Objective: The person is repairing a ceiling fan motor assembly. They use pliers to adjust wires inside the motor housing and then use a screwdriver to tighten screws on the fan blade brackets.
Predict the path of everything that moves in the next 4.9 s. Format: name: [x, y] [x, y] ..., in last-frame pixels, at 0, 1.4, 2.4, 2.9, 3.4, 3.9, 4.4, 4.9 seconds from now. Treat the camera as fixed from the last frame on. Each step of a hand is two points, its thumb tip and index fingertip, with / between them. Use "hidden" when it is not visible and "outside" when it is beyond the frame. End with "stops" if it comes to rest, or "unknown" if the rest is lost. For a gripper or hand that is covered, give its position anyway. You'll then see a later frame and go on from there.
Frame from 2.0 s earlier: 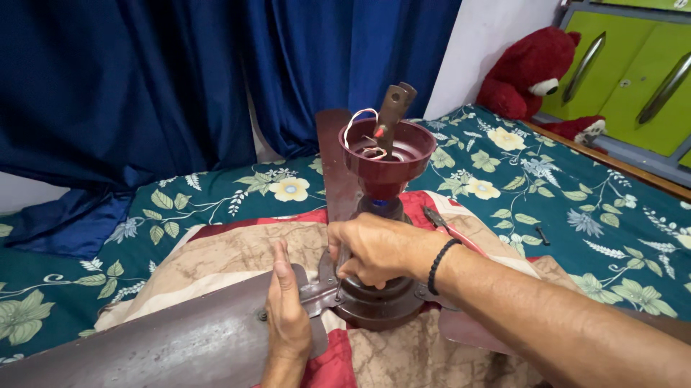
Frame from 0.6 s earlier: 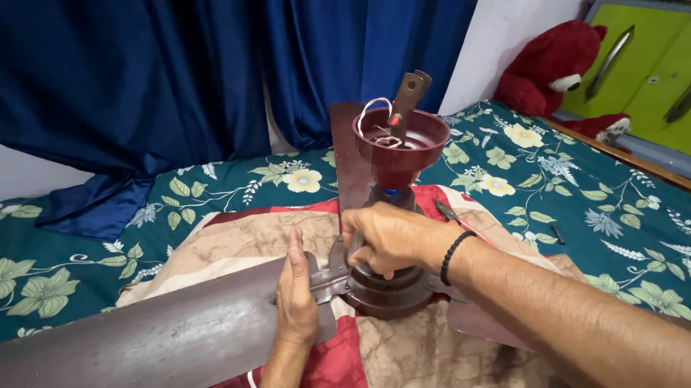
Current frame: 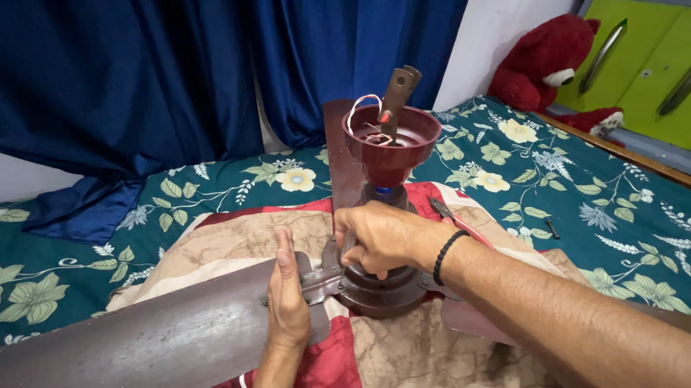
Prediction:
maroon fan blade with metal bracket: [167, 334] [167, 334] [167, 334] [167, 334] [167, 334] [167, 334] [167, 334] [190, 328]
right hand: [349, 261]/[345, 243] [348, 260]/[346, 244] [348, 259]/[347, 243] [350, 260]/[347, 243] [350, 261]/[348, 244] [346, 264]/[341, 243] [344, 249]/[343, 232] [345, 246]/[343, 234]

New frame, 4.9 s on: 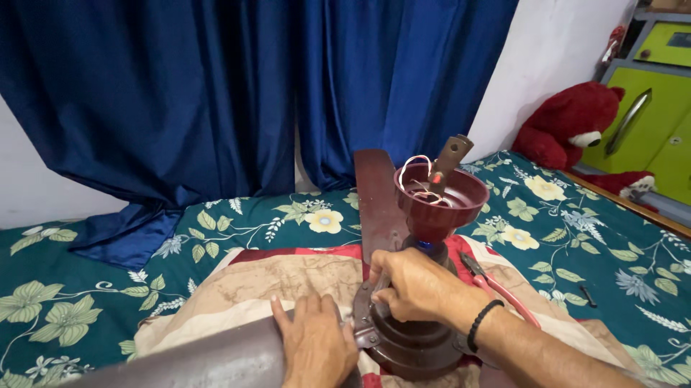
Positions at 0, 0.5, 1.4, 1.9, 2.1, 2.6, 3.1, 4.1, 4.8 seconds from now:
maroon fan blade with metal bracket: [221, 369] [244, 374] [243, 378] stops
left hand: [354, 326]/[329, 302] [356, 323]/[335, 301] [333, 296]/[319, 270] [327, 298]/[323, 272] [327, 297]/[321, 272] [325, 297]/[321, 272] [326, 296]/[322, 271] [328, 299]/[322, 274] [306, 299]/[307, 274]
right hand: [379, 296]/[377, 283] [374, 302]/[372, 286] [362, 310]/[370, 297] [375, 310]/[370, 291] [361, 310]/[364, 289] [360, 308]/[365, 298] [361, 320]/[366, 299] [364, 314]/[363, 296] [347, 314]/[352, 293]

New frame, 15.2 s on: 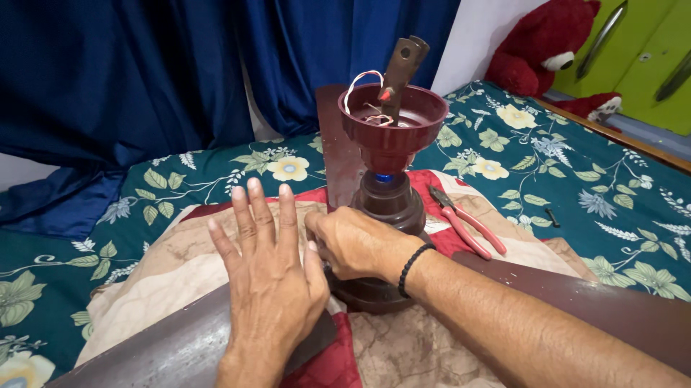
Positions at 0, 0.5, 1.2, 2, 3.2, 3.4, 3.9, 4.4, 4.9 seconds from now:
left hand: [314, 248]/[281, 192] [325, 252]/[278, 193] [171, 240]/[250, 217] [213, 227]/[227, 271] [307, 246]/[294, 282] [310, 244]/[290, 253] [333, 253]/[251, 205] [244, 249]/[251, 221] [251, 247]/[257, 223]

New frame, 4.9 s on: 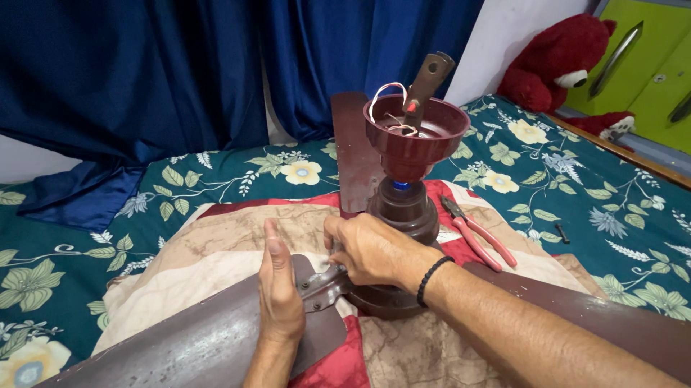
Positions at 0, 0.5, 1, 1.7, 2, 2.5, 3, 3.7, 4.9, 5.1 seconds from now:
left hand: [267, 243]/[271, 221] [268, 241]/[272, 220] [269, 240]/[273, 221] [273, 239]/[275, 219] [273, 240]/[275, 220] [274, 237]/[275, 220] [277, 238]/[276, 221] [291, 238]/[276, 223] [327, 254]/[325, 246] [327, 254]/[325, 246]

